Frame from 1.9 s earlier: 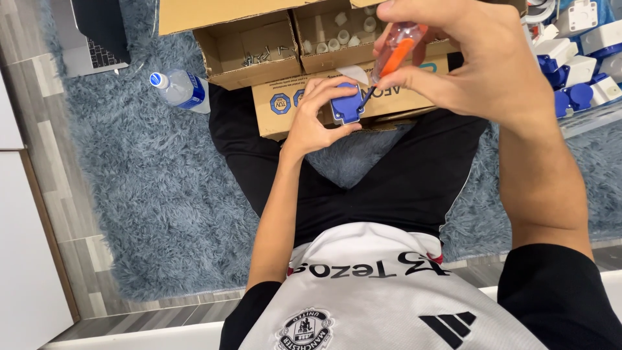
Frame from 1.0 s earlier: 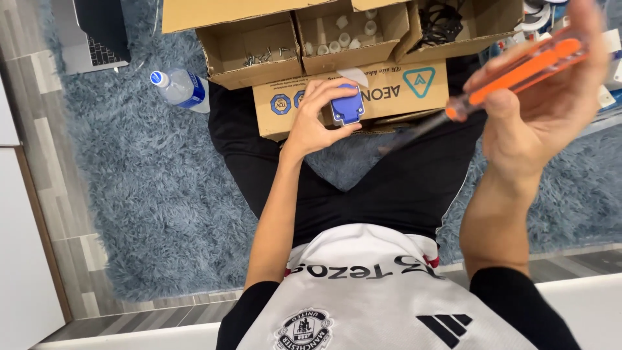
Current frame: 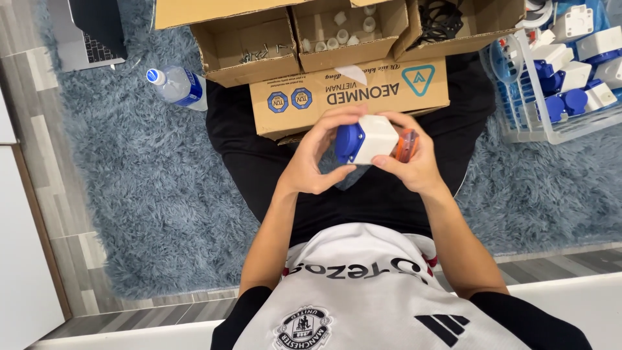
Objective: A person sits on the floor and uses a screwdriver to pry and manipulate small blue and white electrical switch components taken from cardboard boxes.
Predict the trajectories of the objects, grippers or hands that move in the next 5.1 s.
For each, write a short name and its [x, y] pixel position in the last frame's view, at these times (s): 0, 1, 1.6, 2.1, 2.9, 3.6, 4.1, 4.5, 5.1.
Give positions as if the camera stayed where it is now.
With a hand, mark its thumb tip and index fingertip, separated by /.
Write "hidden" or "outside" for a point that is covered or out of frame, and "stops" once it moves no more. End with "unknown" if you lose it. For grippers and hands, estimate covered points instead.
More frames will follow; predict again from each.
orange-handled screwdriver: [405, 148] [399, 156] [399, 155] [401, 164] [400, 165] [393, 167] stops
assembled blue and white socket: [365, 140] [360, 157] [355, 156] [356, 156] [355, 151] [351, 155] stops
left hand: [362, 170]/[359, 118] [351, 180]/[348, 134] [356, 180]/[349, 135] [354, 185]/[339, 122] [353, 185]/[336, 119] [352, 184]/[335, 123] [351, 182]/[348, 142] [349, 179]/[342, 135] [355, 190]/[339, 127]
right hand: [373, 159]/[381, 113] [377, 162]/[375, 128] [378, 164]/[374, 119] [372, 176]/[373, 129] [367, 180]/[374, 125] [363, 180]/[365, 131] [366, 177]/[365, 131] [364, 179]/[363, 141] [364, 182]/[367, 130]

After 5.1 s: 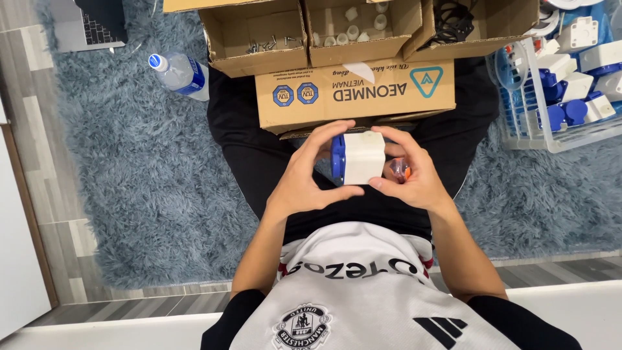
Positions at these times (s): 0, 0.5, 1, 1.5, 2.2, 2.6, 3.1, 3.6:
orange-handled screwdriver: [398, 170] [398, 166] [401, 172] [396, 165] [394, 178] [397, 180] [450, 165] outside
assembled blue and white socket: [359, 158] [358, 154] [355, 155] [353, 154] [363, 151] [378, 164] [443, 145] [621, 78]
left hand: [362, 189]/[349, 125] [359, 180]/[353, 137] [358, 187]/[344, 122] [353, 175]/[350, 137] [354, 175]/[341, 116] [358, 176]/[368, 142] [384, 180]/[388, 145] [366, 200]/[373, 180]
right hand: [370, 181]/[375, 129] [379, 179]/[376, 124] [369, 185]/[372, 131] [372, 172]/[369, 130] [366, 187]/[380, 129] [372, 181]/[386, 144] [425, 163]/[442, 131] [580, 88]/[616, 96]

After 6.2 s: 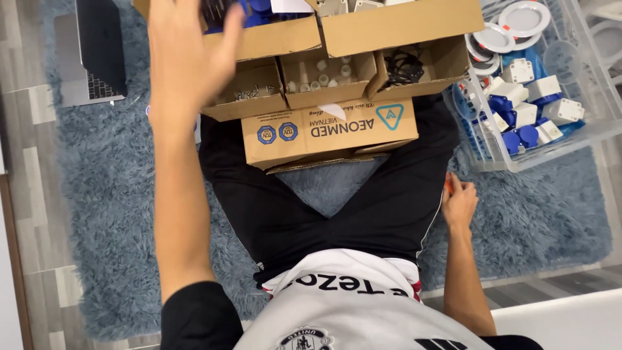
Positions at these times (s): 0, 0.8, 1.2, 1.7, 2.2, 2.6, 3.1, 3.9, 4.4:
orange-handled screwdriver: [448, 185] [446, 202] stops
black rubber gasket: hidden hidden hidden hidden [359, 113] [319, 128] [317, 134] stops
right hand: [446, 186]/[451, 170] [412, 72]/[410, 67] [402, 52]/[418, 67] [424, 68]/[419, 63] [374, 109]/[378, 93] [332, 124]/[336, 116] [329, 144]/[328, 134] [332, 141]/[329, 140] [329, 139]/[327, 138]

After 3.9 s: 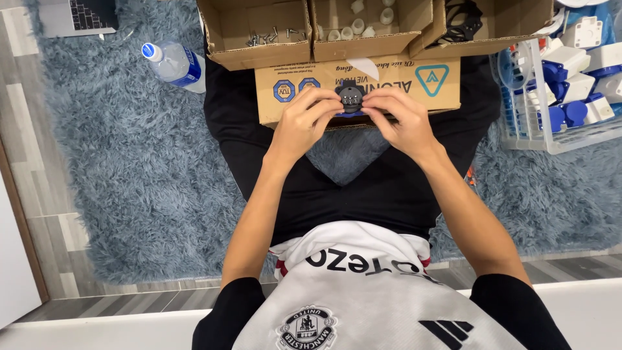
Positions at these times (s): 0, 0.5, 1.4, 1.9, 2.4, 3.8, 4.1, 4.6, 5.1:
blue socket cover with black terminal block: [351, 99] [351, 99] [351, 100] [351, 101] [350, 99] [361, 137] [357, 151] [345, 145] [349, 146]
black rubber gasket: [351, 95] [351, 96] [351, 97] [351, 99] [350, 97] [361, 138] [357, 152] [345, 146] [349, 147]
left hand: [337, 103]/[341, 108] [341, 107]/[343, 112] [338, 110]/[339, 113] [339, 113]/[341, 115] [347, 121]/[341, 94] [354, 150]/[352, 125] [344, 159]/[340, 135] [326, 141]/[326, 136] [335, 153]/[333, 140]
right hand: [366, 106]/[363, 104] [364, 102]/[362, 102] [363, 107]/[361, 108] [368, 109]/[361, 111] [368, 107]/[363, 104] [376, 127]/[378, 122] [372, 142]/[374, 135] [368, 150]/[363, 130] [362, 154]/[366, 128]

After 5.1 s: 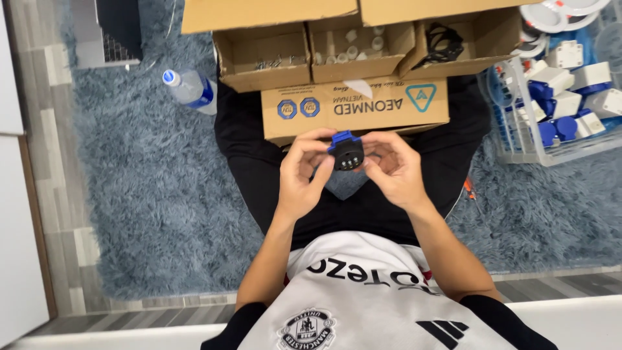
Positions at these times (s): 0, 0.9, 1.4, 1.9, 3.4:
blue socket cover with black terminal block: [346, 152] [312, 158] [309, 164] [299, 165] [355, 110]
black rubber gasket: [346, 153] [311, 158] [308, 164] [299, 164] hidden
left hand: [333, 157]/[332, 146] [307, 175]/[300, 146] [312, 185]/[298, 150] [300, 182]/[294, 150] [364, 127]/[355, 89]
right hand: [359, 160]/[362, 137] [391, 81]/[389, 67] unknown

